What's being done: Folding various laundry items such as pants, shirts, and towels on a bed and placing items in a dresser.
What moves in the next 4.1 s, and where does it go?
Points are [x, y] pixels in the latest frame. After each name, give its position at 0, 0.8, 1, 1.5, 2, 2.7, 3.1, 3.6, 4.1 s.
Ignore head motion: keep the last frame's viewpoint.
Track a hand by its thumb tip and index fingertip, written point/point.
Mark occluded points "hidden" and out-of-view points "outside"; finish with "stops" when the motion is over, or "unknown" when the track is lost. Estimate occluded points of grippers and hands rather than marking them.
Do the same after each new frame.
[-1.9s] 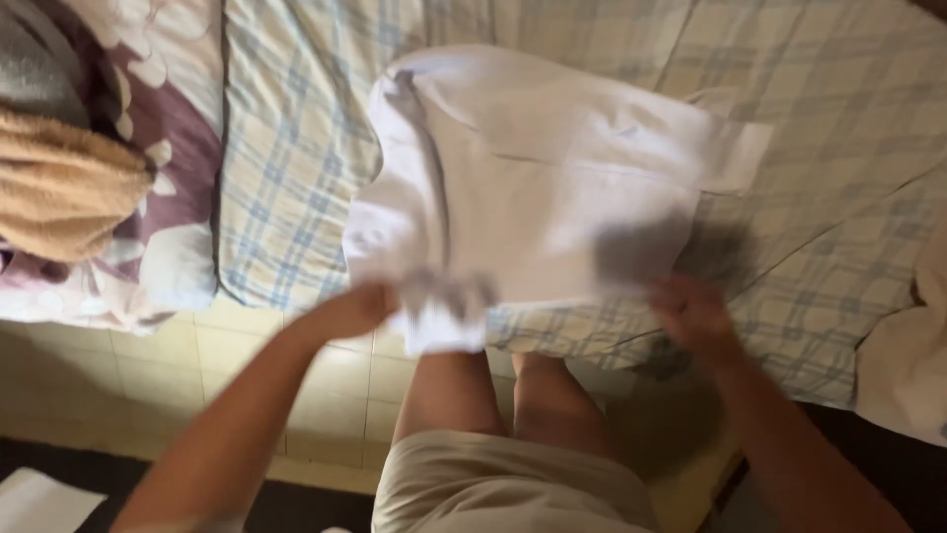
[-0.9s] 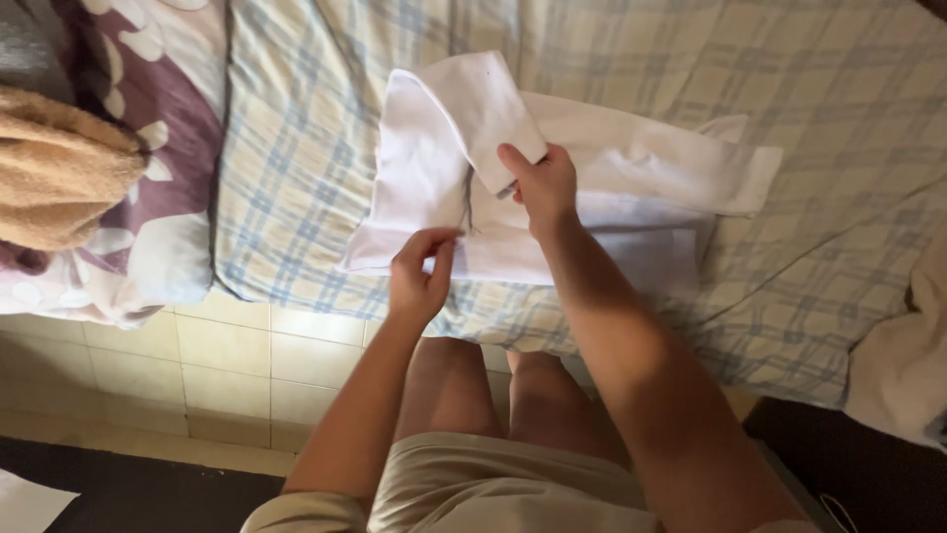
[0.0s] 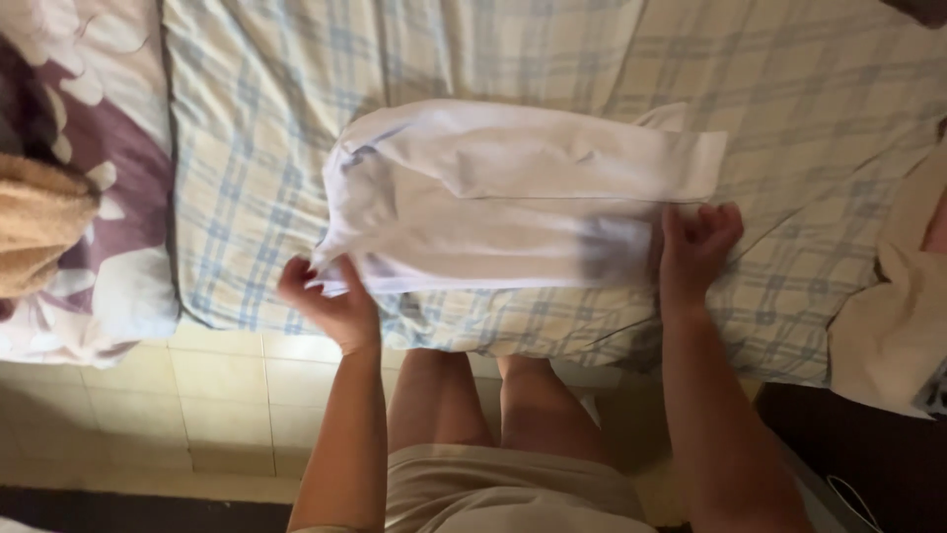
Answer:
white long-sleeved shirt: [511, 200] [494, 207] [495, 223] [501, 228] [495, 232] [474, 227] [470, 240] [493, 230] [494, 227]
left hand: [341, 256]/[302, 260] [407, 14]/outside [439, 271]/[442, 220] [377, 171]/[344, 146] [352, 171]/[307, 167] [372, 159]/[376, 150] [412, 225]/[412, 214] [396, 190]/[388, 195] [489, 247]/[480, 184]
right hand: [671, 211]/[718, 205] [657, 156]/[661, 144] [654, 223]/[654, 219] [556, 236]/[574, 191] [528, 243]/[550, 189] [448, 166]/[480, 125] [389, 474]/[373, 446] [645, 223]/[664, 207] [643, 216]/[646, 228]

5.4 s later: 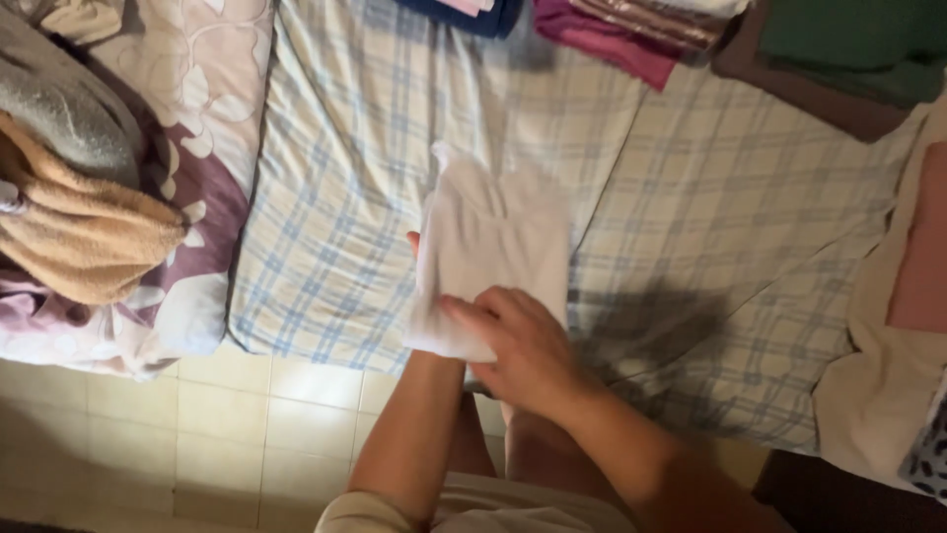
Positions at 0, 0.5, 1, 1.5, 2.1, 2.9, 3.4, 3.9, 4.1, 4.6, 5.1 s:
white long-sleeved shirt: [491, 255] [501, 225] outside outside outside outside stops
left hand: [469, 258]/[466, 234] [404, 190]/[443, 141] outside outside outside outside outside outside outside outside outside
right hand: [472, 354]/[453, 298] [545, 242]/[550, 199] outside outside outside outside outside outside outside outside unknown

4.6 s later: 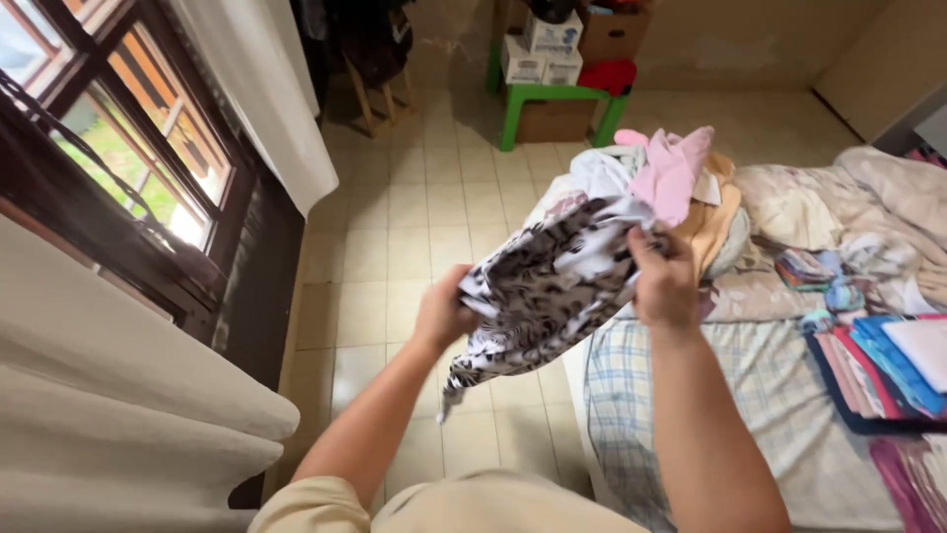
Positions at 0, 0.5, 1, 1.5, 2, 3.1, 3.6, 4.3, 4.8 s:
white leopard-print pants: [550, 293] [537, 307] [553, 337] [585, 342] [549, 352] [436, 301] [497, 305] [581, 304] [495, 333]
left hand: [482, 310]/[477, 265] [433, 293]/[425, 221] [457, 275]/[450, 245] [543, 365]/[526, 309] [434, 329]/[436, 336] [475, 313]/[453, 293] unknown
right hand: [635, 239]/[627, 233] [739, 224]/[721, 224] [689, 253]/[679, 254] [625, 276]/[622, 281] [679, 319]/[672, 320] [484, 312]/[480, 299] [531, 287]/[524, 281] [708, 249]/[707, 226] [580, 267]/[569, 261]

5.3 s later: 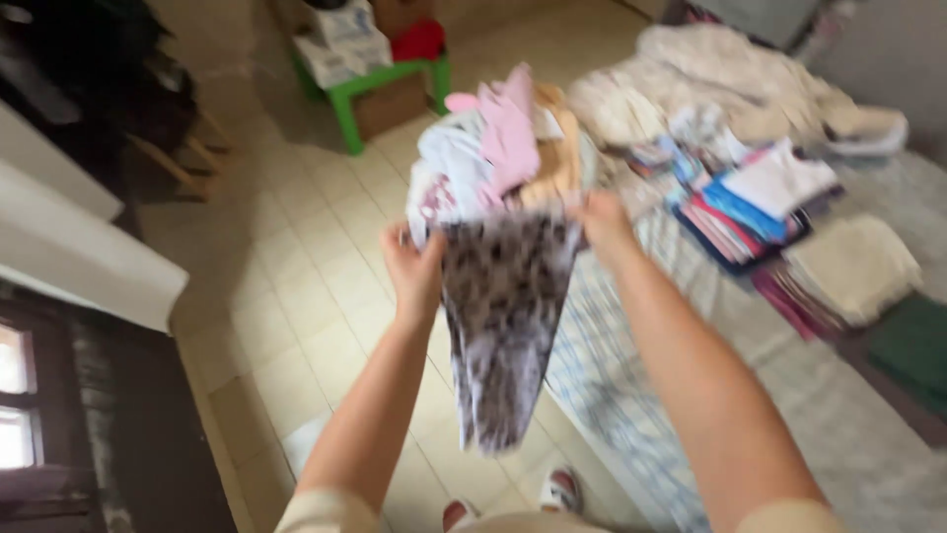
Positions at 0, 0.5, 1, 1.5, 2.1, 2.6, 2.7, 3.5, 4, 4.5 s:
white leopard-print pants: [503, 311] [734, 223] [699, 394] [716, 390] [766, 440] [747, 413] [742, 402] [743, 382] [718, 413] [744, 417]
left hand: [439, 235]/[414, 222] [725, 308]/[754, 296] outside [665, 342]/[681, 338] [676, 306]/[681, 306] [636, 280]/[630, 271] [634, 276]/[625, 264] [699, 319]/[700, 309] [683, 335]/[671, 303] [727, 439]/[732, 412]
right hand: [571, 204]/[571, 204] [858, 229]/[856, 223] [844, 499]/[851, 509] [694, 415]/[738, 403] outside [791, 438]/[802, 433] [789, 432]/[796, 426] [799, 443]/[844, 457] outside [841, 506]/[846, 507]

